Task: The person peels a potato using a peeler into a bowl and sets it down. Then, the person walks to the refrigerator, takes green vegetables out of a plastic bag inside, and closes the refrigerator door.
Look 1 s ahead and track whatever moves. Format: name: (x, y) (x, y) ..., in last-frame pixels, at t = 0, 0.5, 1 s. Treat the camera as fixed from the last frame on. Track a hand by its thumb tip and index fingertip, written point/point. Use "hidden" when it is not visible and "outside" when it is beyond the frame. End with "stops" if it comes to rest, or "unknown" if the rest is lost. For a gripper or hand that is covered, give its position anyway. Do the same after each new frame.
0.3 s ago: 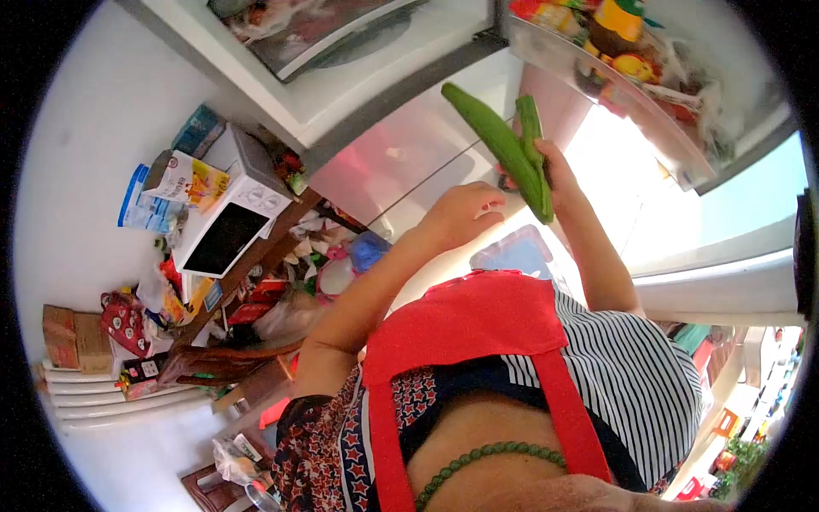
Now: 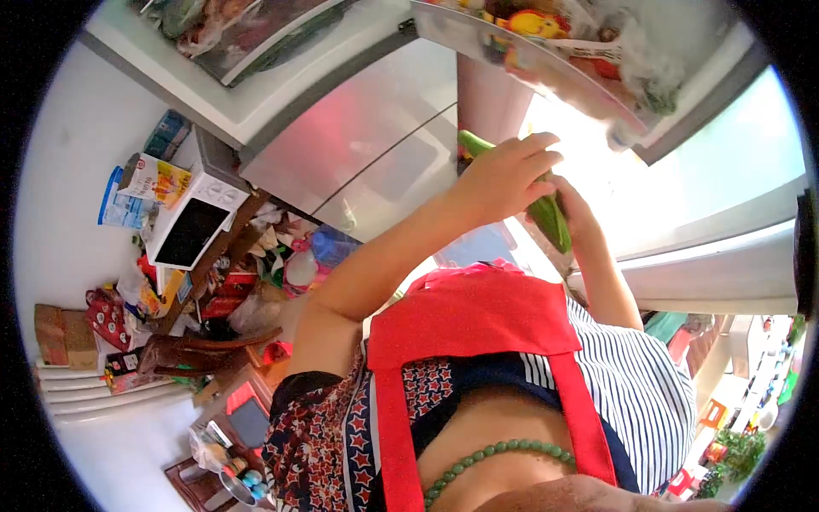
long green gourds: (537, 205) (574, 247) (475, 275)
refrigerator door with shelves: (614, 67) (633, 86) (533, 110)
left hand: (551, 190)/(560, 157) (635, 170)/(637, 125) (440, 211)/(414, 166)
right hand: (549, 175)/(528, 179) (581, 229)/(560, 221) (474, 265)/(461, 270)

